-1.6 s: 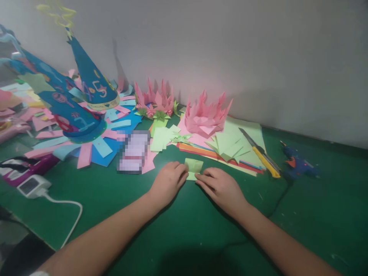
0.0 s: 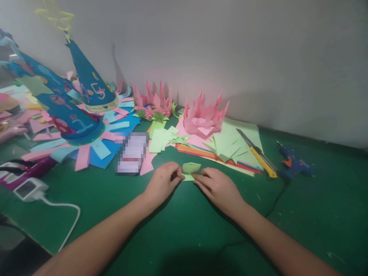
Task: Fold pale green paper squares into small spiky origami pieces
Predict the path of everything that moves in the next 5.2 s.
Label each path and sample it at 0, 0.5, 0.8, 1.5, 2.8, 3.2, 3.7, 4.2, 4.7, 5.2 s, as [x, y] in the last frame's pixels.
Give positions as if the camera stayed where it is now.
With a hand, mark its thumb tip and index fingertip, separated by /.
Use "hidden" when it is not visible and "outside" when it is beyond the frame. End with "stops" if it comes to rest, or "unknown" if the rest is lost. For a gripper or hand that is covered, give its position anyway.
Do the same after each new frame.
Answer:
pale green folded paper: [190, 172] [190, 170] [189, 169] [190, 170] [194, 180] [192, 187] [191, 188] [190, 183] [192, 181] [189, 175]
left hand: [182, 176]/[180, 178] [183, 176]/[185, 177] [183, 176]/[184, 177] [184, 177]/[184, 176] [191, 184]/[187, 174] [194, 180]/[186, 166] [190, 182]/[192, 173] [194, 177]/[190, 167] [193, 174]/[188, 167] [191, 175]/[186, 166]
right hand: [196, 180]/[193, 177] [195, 182]/[192, 176] [190, 189]/[185, 182] [200, 185]/[193, 184] [196, 176]/[198, 172] [196, 178]/[194, 177] [198, 179]/[189, 181] [197, 179]/[187, 175] [198, 175]/[192, 171] [194, 180]/[199, 177]

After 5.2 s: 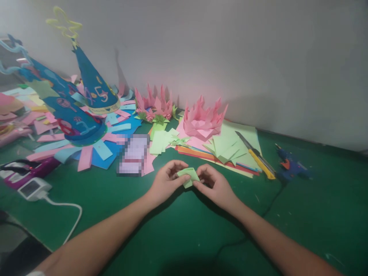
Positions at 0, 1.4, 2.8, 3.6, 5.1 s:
pale green folded paper: [189, 176] [190, 186] [192, 185] [193, 179] [192, 184]
left hand: [191, 176]/[186, 168] [194, 179]/[186, 172] [192, 181]/[193, 177] [191, 174]/[184, 168] [192, 176]/[188, 177]
right hand: [193, 181]/[198, 178] [195, 178]/[198, 185] [195, 178]/[197, 181] [192, 186]/[194, 186] [193, 181]/[197, 191]

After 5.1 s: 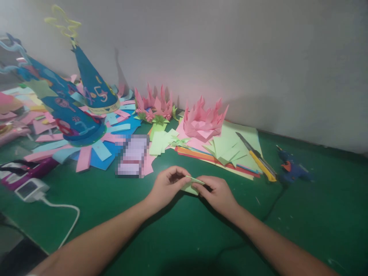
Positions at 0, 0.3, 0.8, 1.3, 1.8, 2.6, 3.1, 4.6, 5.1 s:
left hand: [192, 178]/[188, 179] [192, 180]/[187, 180] [194, 181]/[190, 179] [190, 177]/[187, 176] [189, 175]/[188, 174] [193, 184]/[191, 183] [193, 183]/[191, 184] [191, 181]/[193, 181] [191, 183]/[193, 187]
right hand: [192, 183]/[197, 193] [192, 184]/[195, 193] [193, 183]/[195, 193] [198, 178]/[193, 177] [195, 185]/[192, 174] [195, 181]/[194, 181] stops

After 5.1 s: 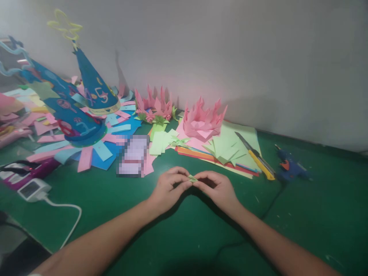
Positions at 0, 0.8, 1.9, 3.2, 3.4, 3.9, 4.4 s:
pale green folded paper: [192, 179] [193, 191] [194, 181] [191, 181] [191, 178] [192, 179] [189, 176]
left hand: [191, 182]/[193, 186] [194, 187]/[192, 180] [188, 183]/[188, 186] [189, 181]/[186, 170] [186, 176]/[186, 171] [184, 180]/[179, 176] [187, 174]/[181, 165]
right hand: [194, 181]/[194, 180] [196, 179]/[198, 185] [192, 181]/[193, 184] [192, 182]/[196, 175] [199, 175]/[198, 171] [203, 172]/[200, 167] [199, 177]/[195, 166]

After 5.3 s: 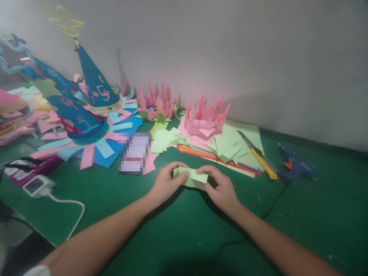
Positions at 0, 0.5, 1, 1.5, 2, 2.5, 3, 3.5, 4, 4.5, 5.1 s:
pale green folded paper: [191, 178] [193, 182] [194, 183] [194, 183] [194, 183] [194, 184] [193, 184] [193, 184] [191, 179] [187, 171] [187, 171]
left hand: [189, 173]/[188, 170] [191, 177]/[192, 173] [192, 179]/[194, 174] [192, 179]/[193, 174] [192, 177]/[194, 174] [192, 180]/[194, 175] [190, 181]/[190, 171] [190, 181]/[189, 173] [189, 177]/[185, 169] [187, 169]/[179, 163] [187, 168]/[179, 163]
right hand: [201, 177]/[197, 174] [200, 176]/[197, 174] [200, 176]/[199, 176] [200, 175]/[199, 177] [200, 175]/[199, 177] [200, 177]/[199, 177] [200, 180]/[196, 176] [200, 179]/[199, 174] [199, 177]/[202, 167] [197, 176]/[195, 170] [200, 179]/[195, 179]

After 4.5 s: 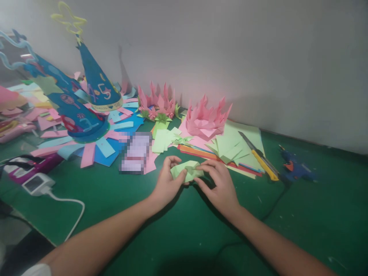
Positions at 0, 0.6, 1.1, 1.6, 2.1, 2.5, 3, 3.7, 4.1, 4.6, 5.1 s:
pale green folded paper: [188, 171] [188, 171] [188, 170] [188, 170] [188, 171] [189, 172] [189, 171] [189, 174] [189, 182] stops
left hand: [188, 169]/[180, 163] [188, 168]/[180, 163] [190, 170]/[181, 163] [190, 174]/[180, 162] [191, 174]/[180, 163] [191, 177]/[182, 164] [191, 173]/[179, 162] [195, 176]/[184, 164] [196, 176]/[192, 169] [196, 175]/[190, 169] [193, 170]/[189, 175]
right hand: [198, 177]/[196, 170] [201, 179]/[196, 180] [199, 180]/[195, 182] [199, 179]/[194, 181] [199, 180]/[194, 179] [200, 179]/[197, 182] [208, 178]/[202, 165] [199, 176]/[200, 183] [198, 177]/[204, 186] [201, 175]/[203, 181] [200, 175]/[202, 180]

